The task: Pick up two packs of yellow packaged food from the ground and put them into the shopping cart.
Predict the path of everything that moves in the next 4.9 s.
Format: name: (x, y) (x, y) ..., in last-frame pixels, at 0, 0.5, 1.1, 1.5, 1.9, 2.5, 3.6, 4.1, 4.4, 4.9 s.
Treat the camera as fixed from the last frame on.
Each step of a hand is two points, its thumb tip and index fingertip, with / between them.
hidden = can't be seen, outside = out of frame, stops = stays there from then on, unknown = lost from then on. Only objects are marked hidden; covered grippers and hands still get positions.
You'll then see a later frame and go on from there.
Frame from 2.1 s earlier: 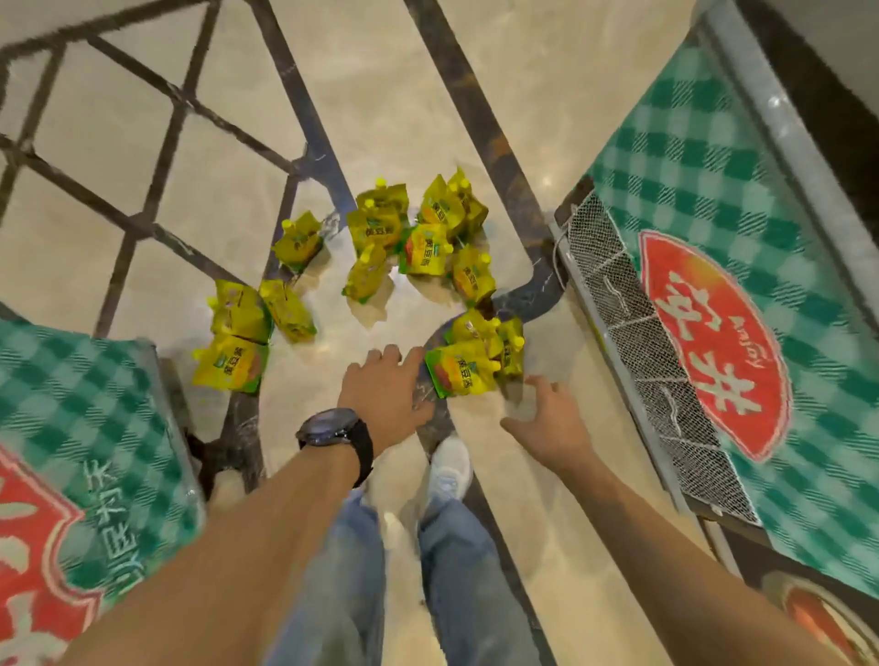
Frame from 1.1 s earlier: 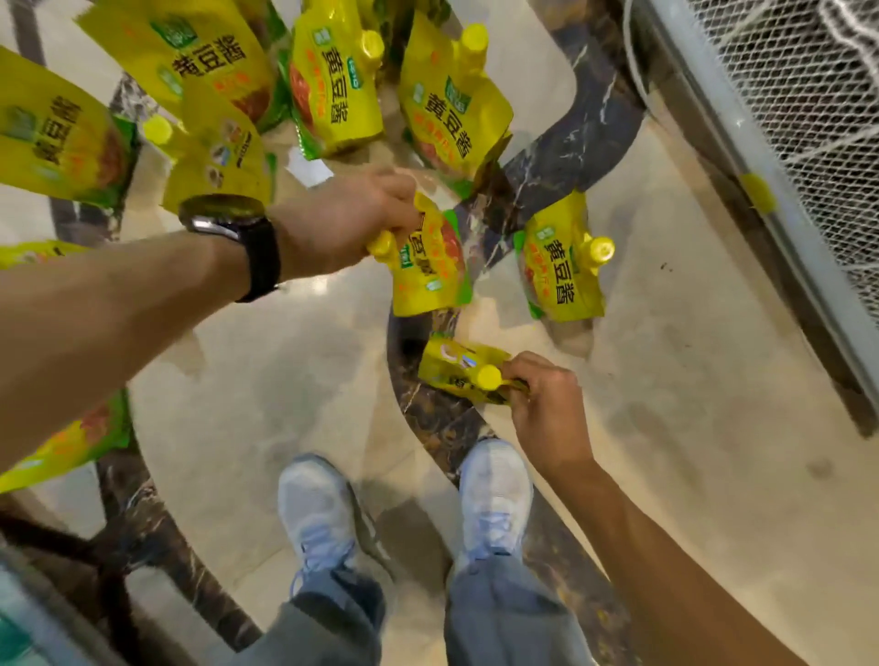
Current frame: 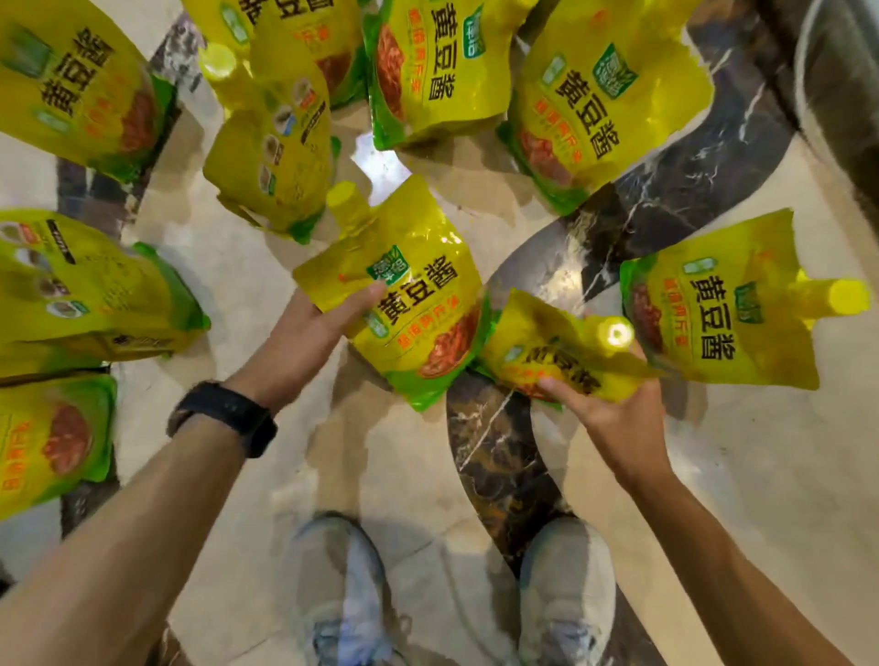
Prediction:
yellow soybean paste pouch: (405, 295) (353, 412) hidden hidden hidden hidden hidden hidden hidden hidden
yellow soybean paste pouch: (560, 354) (681, 406) hidden hidden hidden hidden hidden hidden hidden hidden
left hand: (387, 295)/(389, 260) (404, 464)/(390, 336) unknown
right hand: (542, 380)/(581, 328) (641, 453)/(648, 380) unknown

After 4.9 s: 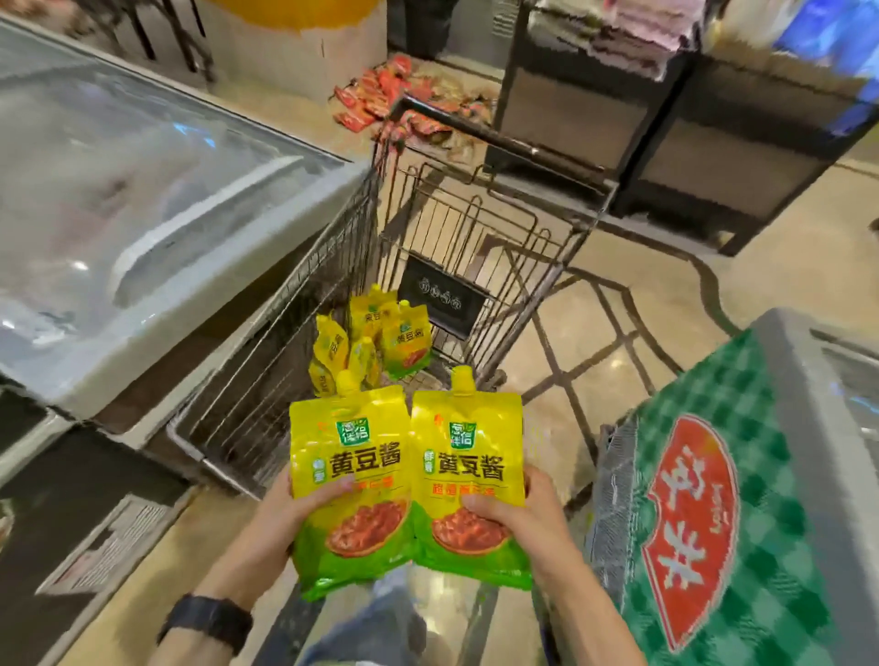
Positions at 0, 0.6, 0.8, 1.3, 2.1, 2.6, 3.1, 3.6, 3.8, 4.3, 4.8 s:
yellow soybean paste pouch: (352, 485) (307, 402) (302, 402) (303, 416) (298, 389) (301, 411) (301, 411) hidden hidden hidden hidden
yellow soybean paste pouch: (468, 483) (413, 327) (405, 340) (398, 357) (398, 357) (433, 348) (433, 348) hidden hidden hidden hidden
left hand: (362, 504)/(356, 461) (321, 384)/(286, 384) (314, 374)/(281, 390) (308, 412)/(297, 397) (313, 386)/(272, 381) (283, 419)/(211, 410) outside unknown
right hand: (462, 511)/(475, 469) (422, 344)/(417, 324) (410, 352)/(408, 336) (398, 339)/(403, 338) (399, 349)/(396, 330) (314, 350)/(270, 308) (213, 550)/(71, 566) unknown

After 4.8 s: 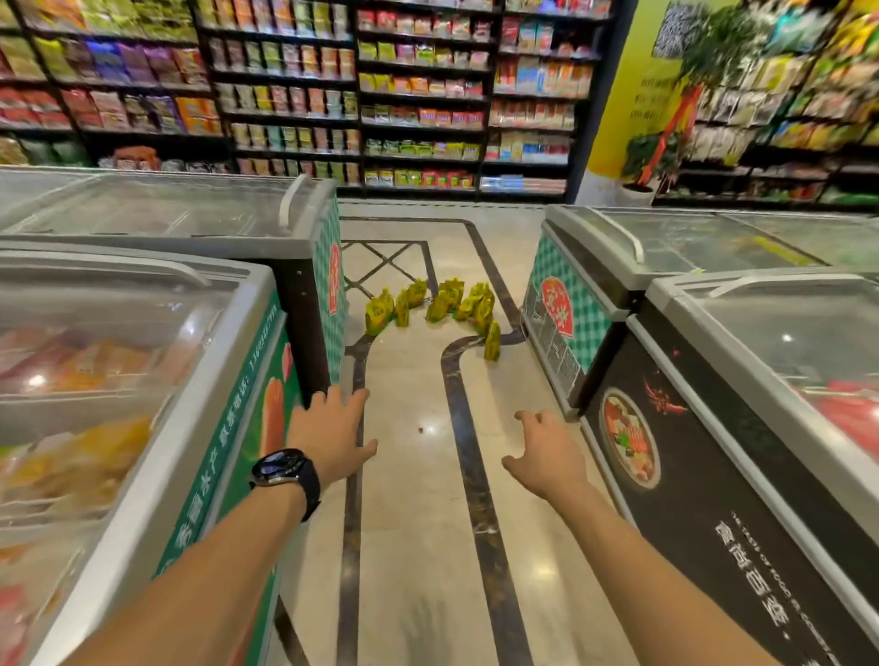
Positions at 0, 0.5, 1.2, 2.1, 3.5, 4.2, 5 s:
yellow soybean paste pouch: (483, 313) (483, 313) (483, 313) (483, 313) (490, 328) (480, 251) (480, 183)
yellow soybean paste pouch: (492, 342) (492, 342) (492, 342) (492, 342) (500, 339) (498, 261) (500, 195)
left hand: (379, 437)/(365, 387) (424, 299)/(420, 276) (438, 234)/(436, 224) (477, 263)/(478, 259) (487, 327)/(488, 324) (480, 244)/(481, 252) (479, 173)/(486, 189)
right hand: (501, 454)/(517, 414) (486, 326)/(501, 309) (472, 249)/(484, 245) (491, 284)/(503, 289) (490, 340)/(498, 340) (496, 254)/(507, 267) (493, 190)/(510, 198)

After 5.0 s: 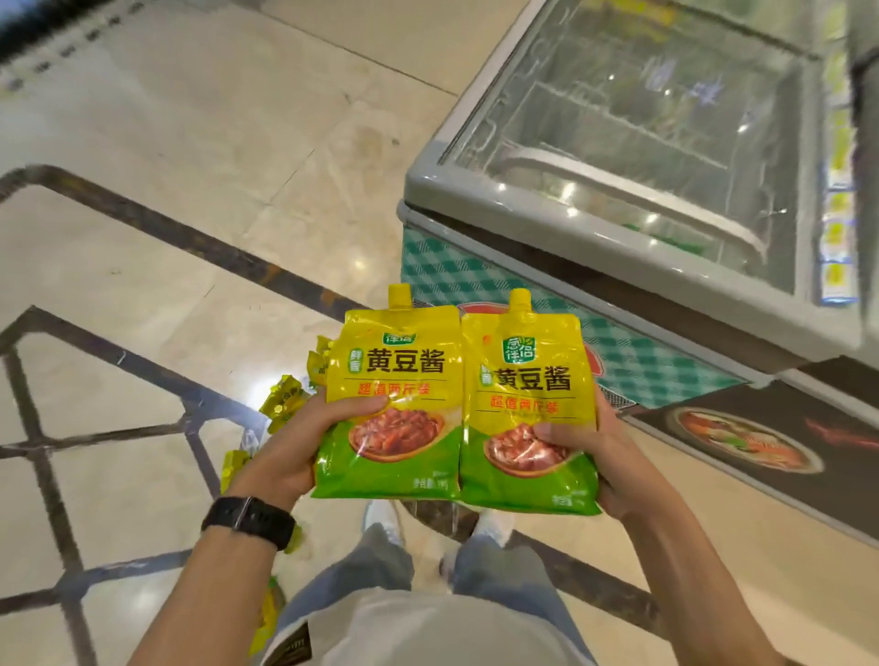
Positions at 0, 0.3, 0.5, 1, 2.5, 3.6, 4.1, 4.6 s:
yellow soybean paste pouch: (393, 401) (525, 402) (678, 446) outside outside outside outside outside
yellow soybean paste pouch: (529, 409) (669, 453) (831, 534) outside outside outside outside outside
left hand: (396, 413)/(401, 378) (533, 408)/(524, 377) (692, 453)/(663, 419) outside outside outside outside outside
right hand: (533, 443)/(539, 376) (662, 485)/(669, 413) (824, 566)/(811, 490) outside outside outside outside outside

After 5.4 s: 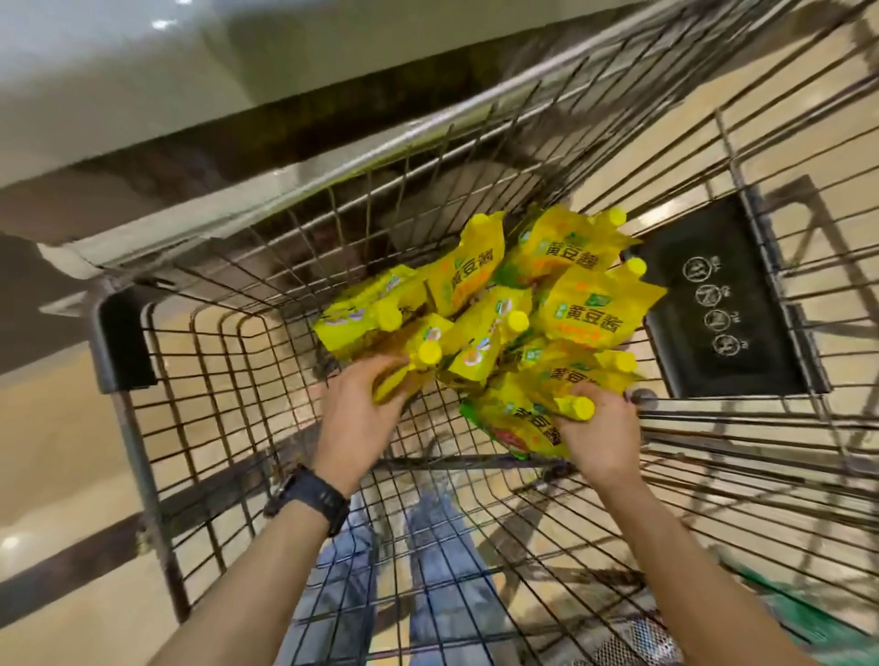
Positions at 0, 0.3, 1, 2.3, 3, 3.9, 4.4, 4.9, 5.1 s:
yellow soybean paste pouch: (415, 357) (400, 375) outside hidden hidden hidden hidden hidden hidden
yellow soybean paste pouch: (525, 416) (524, 433) outside hidden hidden hidden hidden hidden hidden
left hand: (409, 385)/(405, 367) (390, 410)/(379, 372) outside unknown
right hand: (555, 420)/(555, 399) (546, 446)/(562, 415) (107, 636)/outside unknown

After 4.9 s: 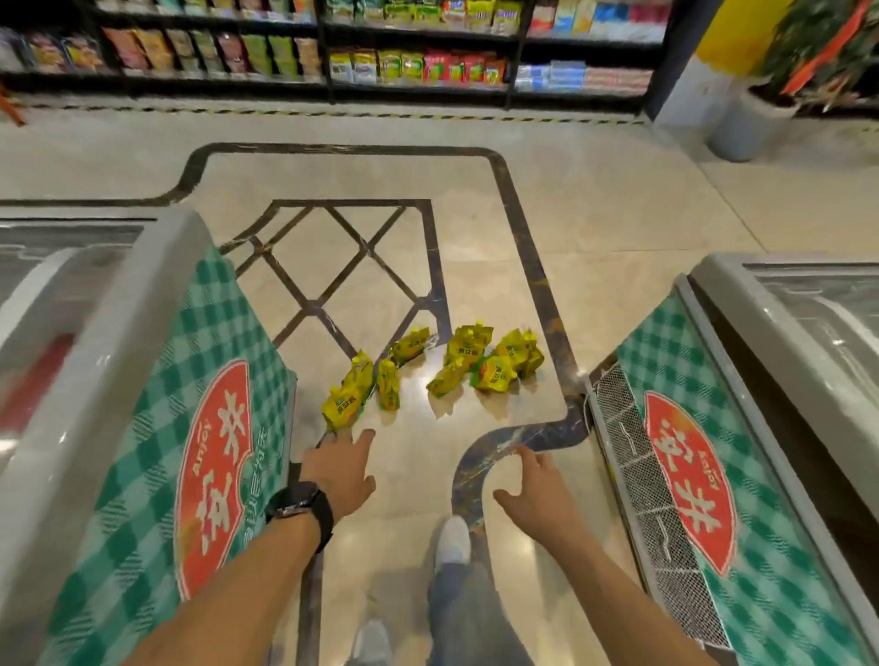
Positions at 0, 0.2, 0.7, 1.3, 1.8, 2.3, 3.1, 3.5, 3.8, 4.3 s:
yellow soybean paste pouch: (387, 384) (387, 384) (387, 384) (405, 391) (396, 399) (408, 390) (423, 316) (496, 335) (640, 470) outside
yellow soybean paste pouch: (448, 378) (448, 378) (448, 378) (450, 383) (449, 390) (458, 389) (495, 312) (579, 399) (719, 633) outside
left hand: (375, 474)/(371, 428) (386, 405)/(381, 374) (380, 386)/(385, 365) (411, 376)/(398, 374) (405, 397)/(399, 386) (417, 366)/(413, 366) (423, 269)/(426, 278) (507, 299)/(517, 299) (699, 480)/(688, 461) outside
right hand: (494, 489)/(514, 447) (477, 412)/(498, 392) (435, 382)/(458, 379) (455, 386)/(457, 390) (440, 395)/(449, 388) (456, 387)/(456, 378) (488, 293)/(498, 292) (574, 373)/(596, 376) (752, 625)/(758, 612) outside

